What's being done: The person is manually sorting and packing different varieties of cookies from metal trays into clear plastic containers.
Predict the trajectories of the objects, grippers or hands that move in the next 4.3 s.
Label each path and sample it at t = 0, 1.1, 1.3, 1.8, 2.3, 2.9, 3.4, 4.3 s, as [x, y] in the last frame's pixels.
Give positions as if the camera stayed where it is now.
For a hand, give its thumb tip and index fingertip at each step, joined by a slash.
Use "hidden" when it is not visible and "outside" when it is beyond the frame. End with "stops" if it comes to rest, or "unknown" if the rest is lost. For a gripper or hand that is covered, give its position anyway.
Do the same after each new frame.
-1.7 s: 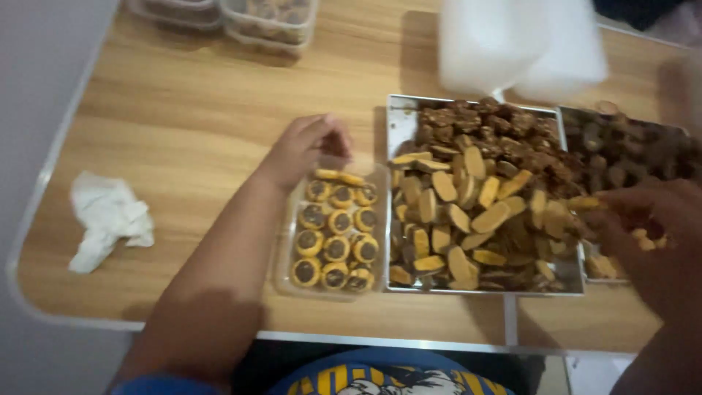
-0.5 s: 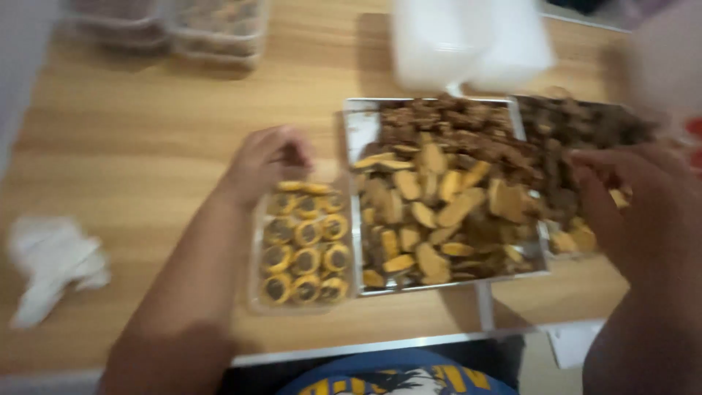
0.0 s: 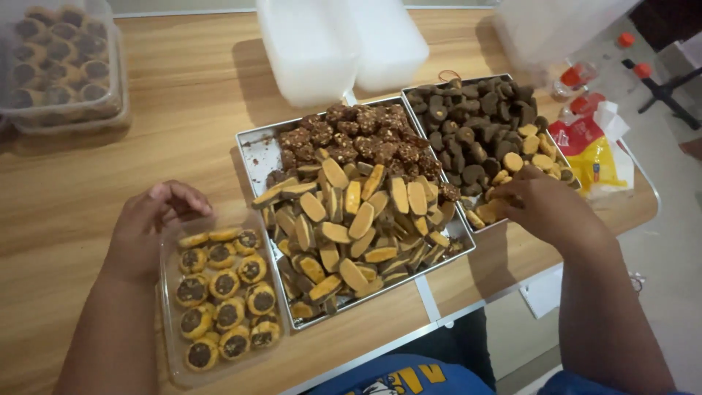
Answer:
round yellow cookie with chocolate center: [496, 205] [185, 252] hidden hidden hidden hidden hidden hidden
round yellow cookie with chocolate center: hidden hidden hidden hidden hidden [465, 199] [295, 206] [219, 248]
left hand: [163, 186]/[196, 210] [182, 175]/[210, 195] [182, 173]/[212, 192] [187, 178]/[211, 198] [165, 184]/[195, 207] [162, 185]/[194, 207] [186, 177]/[210, 194] [179, 176]/[211, 197]
right hand: [498, 207]/[493, 192] [195, 254]/[199, 248] [188, 251]/[197, 251] [275, 218]/[253, 216] [480, 185]/[480, 179] [475, 215]/[468, 210] [322, 216]/[298, 202] [233, 256]/[223, 246]

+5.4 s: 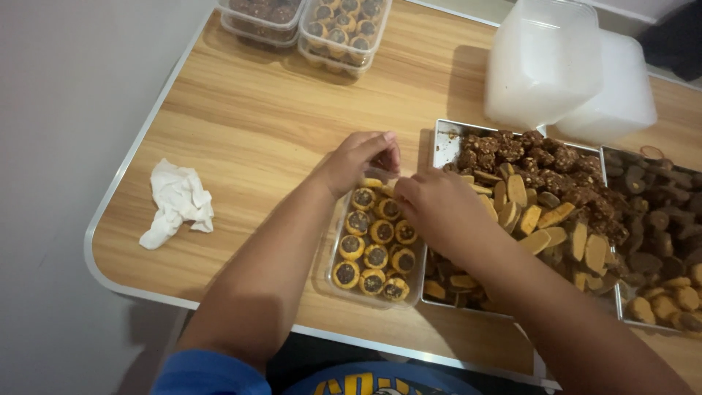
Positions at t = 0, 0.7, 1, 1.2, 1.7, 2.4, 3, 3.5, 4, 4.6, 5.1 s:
round yellow cookie with chocolate center: hidden hidden hidden hidden hidden hidden [445, 206] [407, 203] stops
left hand: [393, 131]/[400, 157] [371, 135]/[379, 162] [371, 132]/[377, 162] [370, 132]/[377, 163] [371, 133]/[378, 165] [366, 135]/[373, 159] [386, 133]/[391, 162] [388, 132]/[395, 158] [389, 130]/[396, 158] [388, 133]/[393, 161] [369, 117]/[382, 148]
right hand: [405, 202]/[405, 200] outside/[695, 245] [624, 298]/[618, 279] [616, 297]/[605, 274] [630, 294]/[606, 275] [636, 298]/[630, 297] [459, 222]/[453, 209] [419, 197]/[415, 193] [423, 189]/[416, 186] [584, 238]/[604, 257] [656, 207]/[639, 185]

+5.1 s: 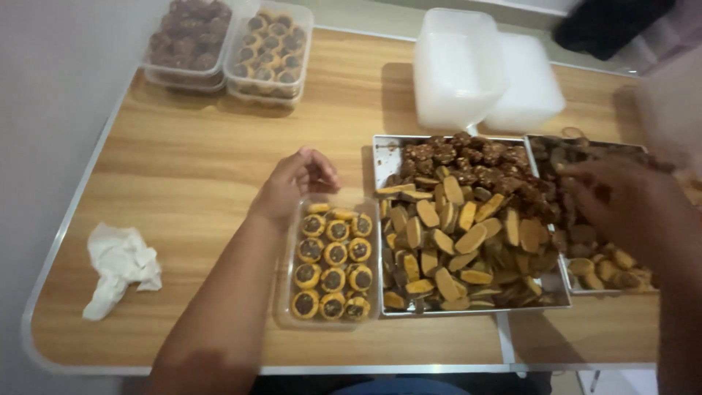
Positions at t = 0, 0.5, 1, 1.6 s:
clear plastic lid: [526, 77] [526, 77] [522, 76] [544, 40]
right hand: [577, 186]/[560, 169] [524, 116]/[526, 106] [519, 113]/[526, 106] [544, 94]/[556, 86]

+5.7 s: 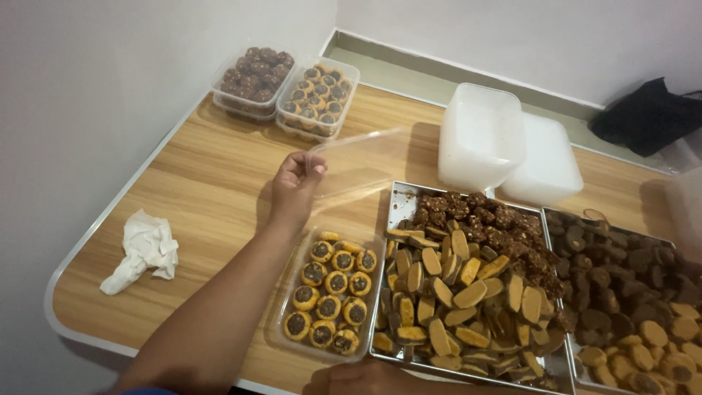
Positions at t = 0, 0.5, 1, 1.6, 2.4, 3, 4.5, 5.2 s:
clear plastic lid: [355, 162] [362, 167] [358, 160] [353, 158] [342, 152] [341, 160] stops
left hand: [322, 168]/[315, 159] [327, 170]/[326, 161] [333, 179]/[336, 168] [330, 176]/[335, 162] [314, 162]/[319, 152] [317, 162]/[317, 148] [322, 168]/[315, 162] [315, 160]/[308, 154]

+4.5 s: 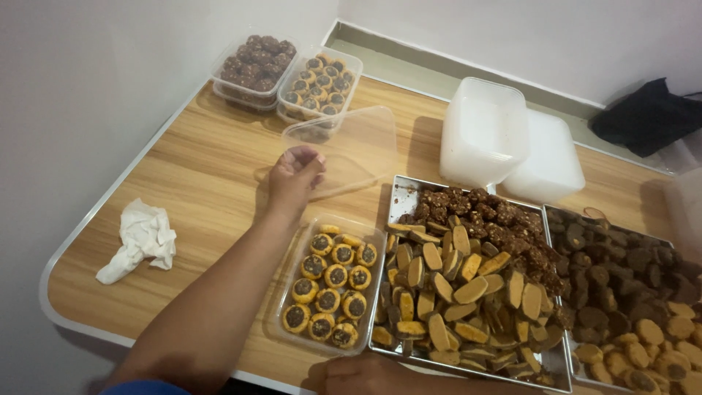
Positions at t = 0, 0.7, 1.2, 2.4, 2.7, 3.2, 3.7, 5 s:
clear plastic lid: [341, 151] [339, 151] [341, 150] [348, 158] [349, 157] [354, 153] [357, 152] [361, 152]
left hand: [322, 160]/[315, 153] [315, 152]/[308, 145] [310, 150]/[308, 142] [313, 163]/[309, 150] [317, 159]/[314, 147] [324, 155]/[326, 142] [342, 170]/[343, 156] [339, 172]/[343, 164]

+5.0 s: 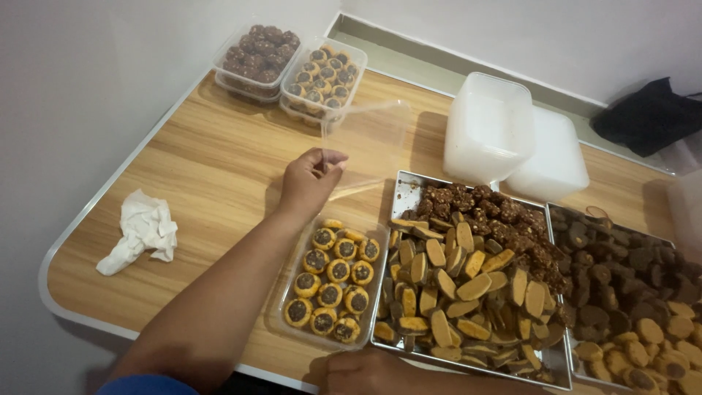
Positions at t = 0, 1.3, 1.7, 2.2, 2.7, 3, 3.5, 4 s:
clear plastic lid: [363, 147] [322, 124] [329, 128] [341, 139] [341, 137] [337, 133] [326, 123] [342, 126]
left hand: [341, 167]/[345, 159] [310, 151]/[296, 123] [314, 149]/[305, 118] [329, 144]/[330, 149] [327, 147]/[331, 144] [330, 152]/[325, 133] [334, 156]/[305, 116] [322, 152]/[324, 136]
right hand: outside/[315, 393] outside [336, 382]/[311, 385] outside outside/[311, 388] outside/[312, 392] stops

